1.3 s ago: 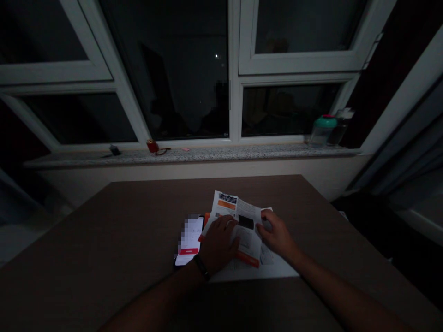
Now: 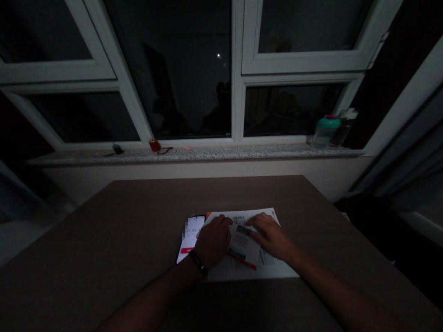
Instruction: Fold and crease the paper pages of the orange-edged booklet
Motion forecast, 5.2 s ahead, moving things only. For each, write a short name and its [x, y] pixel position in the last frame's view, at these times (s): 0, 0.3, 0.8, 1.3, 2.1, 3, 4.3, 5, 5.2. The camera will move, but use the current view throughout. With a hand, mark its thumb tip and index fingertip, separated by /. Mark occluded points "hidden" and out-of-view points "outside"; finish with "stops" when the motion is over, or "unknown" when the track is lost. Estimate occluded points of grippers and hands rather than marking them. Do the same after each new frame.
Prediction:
loose printed page with orange edge: [235, 242] [234, 241] [237, 236] [238, 238] [239, 234] [241, 243] [245, 236] [248, 248] [249, 241]
left hand: [227, 229]/[233, 227] [221, 231]/[226, 224] [224, 223]/[230, 216] [228, 222]/[227, 223] [232, 223]/[232, 224] [237, 230]/[238, 232] [244, 233]/[244, 231] [239, 229]/[242, 223] [235, 228]/[238, 222]
right hand: [251, 233]/[246, 227] [251, 229]/[248, 225] [255, 221]/[252, 220] [253, 226]/[252, 225] [252, 223]/[253, 226] [249, 233]/[250, 233] [252, 229]/[251, 231] [254, 217]/[253, 221] [253, 214]/[254, 219]

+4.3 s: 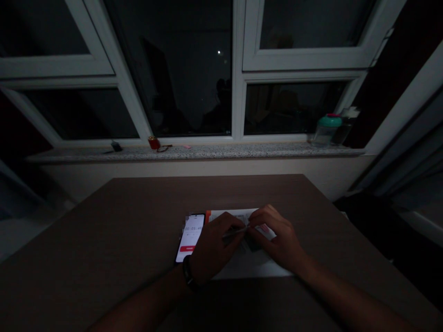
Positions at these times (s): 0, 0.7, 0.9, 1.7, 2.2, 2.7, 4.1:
loose printed page with orange edge: [245, 236] [247, 247] [248, 241] [248, 243] [247, 244] [247, 244] [240, 236]
left hand: [244, 232]/[243, 231] [239, 228]/[242, 223] [235, 227]/[238, 221] [234, 232]/[235, 230] [233, 233]/[233, 231] [232, 233]/[233, 232] [228, 228]/[232, 225]
right hand: [252, 229]/[251, 231] [254, 217]/[253, 220] [253, 214]/[253, 218] [250, 220]/[250, 224] [250, 221]/[249, 225] [249, 224]/[250, 225] [242, 240]/[241, 227]

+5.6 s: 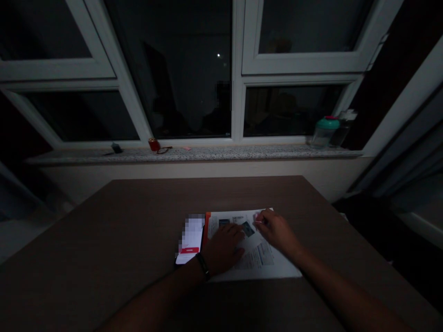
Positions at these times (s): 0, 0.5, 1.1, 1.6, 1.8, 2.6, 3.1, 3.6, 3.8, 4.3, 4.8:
loose printed page with orange edge: [242, 237] [246, 246] [247, 246] [244, 242] [243, 240] [241, 237] [239, 234] [242, 237] [242, 237] stops
left hand: [242, 252]/[248, 238] [242, 254]/[248, 247] [245, 256]/[251, 245] [244, 254]/[249, 237] [244, 254]/[247, 235] [245, 251]/[246, 231] [240, 248]/[245, 229] [245, 255]/[246, 228] [245, 254]/[245, 224] [248, 253]/[246, 224] [236, 243]/[240, 228]
right hand: [258, 223]/[259, 224] [252, 229]/[254, 228] [251, 235]/[256, 234] [252, 237]/[258, 236] [250, 233]/[256, 233] [253, 232]/[254, 230] [254, 227]/[255, 226] [249, 229]/[253, 230] [248, 231]/[251, 231] [245, 247]/[248, 245] [260, 226]/[258, 226]

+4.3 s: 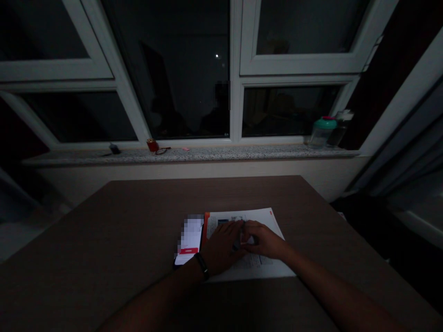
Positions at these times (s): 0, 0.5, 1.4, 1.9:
left hand: [247, 253]/[245, 224] [235, 243]/[239, 228] [244, 256]/[242, 226] [246, 259]/[241, 223]
right hand: [243, 247]/[246, 245] [258, 226]/[257, 226] [253, 232]/[252, 230] [253, 229]/[251, 232]

